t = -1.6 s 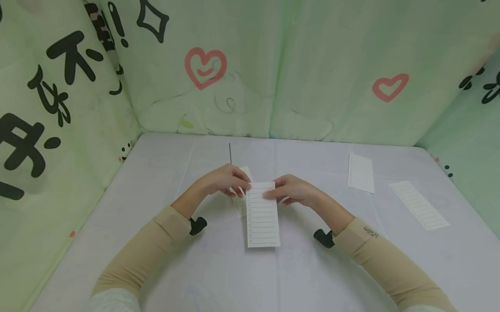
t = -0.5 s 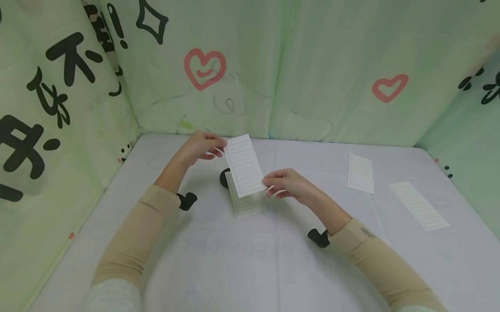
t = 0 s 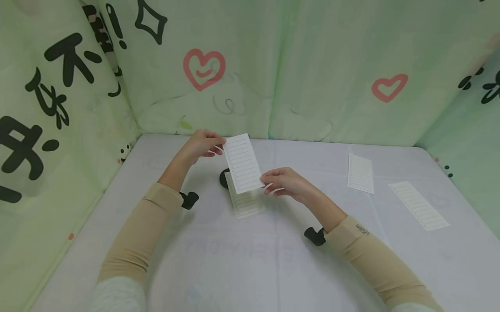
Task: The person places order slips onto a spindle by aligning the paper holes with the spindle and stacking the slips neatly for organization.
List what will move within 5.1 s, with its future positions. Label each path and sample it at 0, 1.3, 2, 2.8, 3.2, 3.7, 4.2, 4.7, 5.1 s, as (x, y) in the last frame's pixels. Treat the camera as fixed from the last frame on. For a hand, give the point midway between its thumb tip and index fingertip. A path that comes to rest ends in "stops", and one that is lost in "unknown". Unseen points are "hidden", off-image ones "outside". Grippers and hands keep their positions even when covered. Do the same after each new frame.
white lined order slip: (244, 164) (243, 166) (245, 185) (245, 191) stops
left hand: (233, 142) (234, 146) (234, 168) (235, 174) stops
right hand: (267, 179) (266, 182) (268, 198) (268, 204) (268, 206) (268, 206) (269, 201) (292, 180) (324, 164)

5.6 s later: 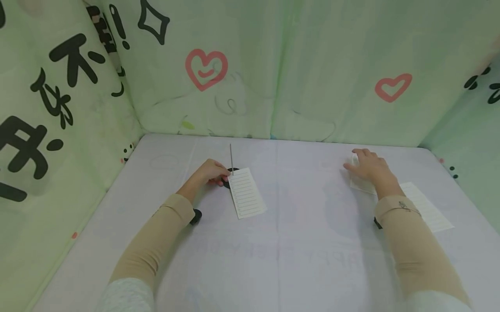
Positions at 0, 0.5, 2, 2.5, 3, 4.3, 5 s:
white lined order slip: (359, 179) (359, 175) (361, 175) (362, 174) (363, 175) (347, 165) (309, 175)
left hand: (237, 174) (237, 174) (237, 174) (237, 174) (237, 174) (237, 174) (229, 161)
right hand: (352, 157) (366, 161) (373, 166) (373, 164) (376, 158) (367, 158) (324, 161)

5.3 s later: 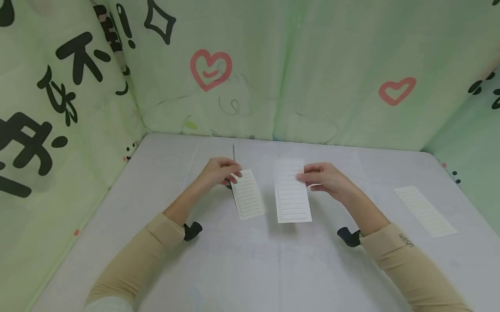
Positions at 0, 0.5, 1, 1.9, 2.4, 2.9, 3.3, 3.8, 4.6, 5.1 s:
white lined order slip: (292, 191) (273, 212) (268, 215) (251, 169) (246, 163) stops
left hand: (247, 167) (264, 183) (259, 186) (240, 147) stops
right hand: (303, 175) (283, 192) (277, 194) (274, 187) (269, 181) stops

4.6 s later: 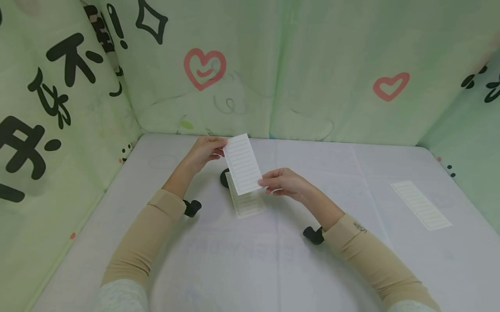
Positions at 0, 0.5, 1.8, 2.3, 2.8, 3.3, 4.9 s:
white lined order slip: (243, 164) (242, 164) (244, 174) (243, 186) (243, 191) stops
left hand: (235, 143) (234, 143) (235, 155) (235, 167) (235, 172) stops
right hand: (266, 181) (265, 181) (267, 189) (265, 201) (266, 206) (266, 206) (331, 181)

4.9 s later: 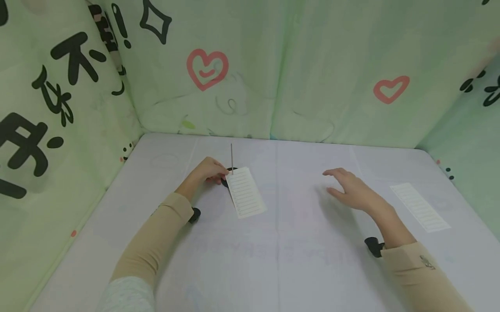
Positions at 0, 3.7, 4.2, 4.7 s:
white lined order slip: (420, 207) hidden hidden (377, 182)

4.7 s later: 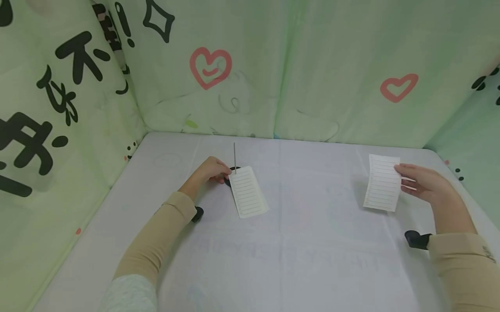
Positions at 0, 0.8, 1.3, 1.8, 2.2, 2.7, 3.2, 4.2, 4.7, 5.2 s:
white lined order slip: (383, 183) (313, 179) (277, 192) (269, 195) (263, 179) (249, 165) (248, 164) (247, 162) (247, 161) (249, 171)
left hand: (238, 172) (234, 161) (260, 169) (259, 170) (251, 154) (239, 141) (239, 141) (239, 141) (238, 142) (239, 154)
right hand: (392, 165) (325, 158) (291, 170) (283, 172) (280, 178) (273, 178) (271, 178) (270, 176) (269, 176) (270, 183)

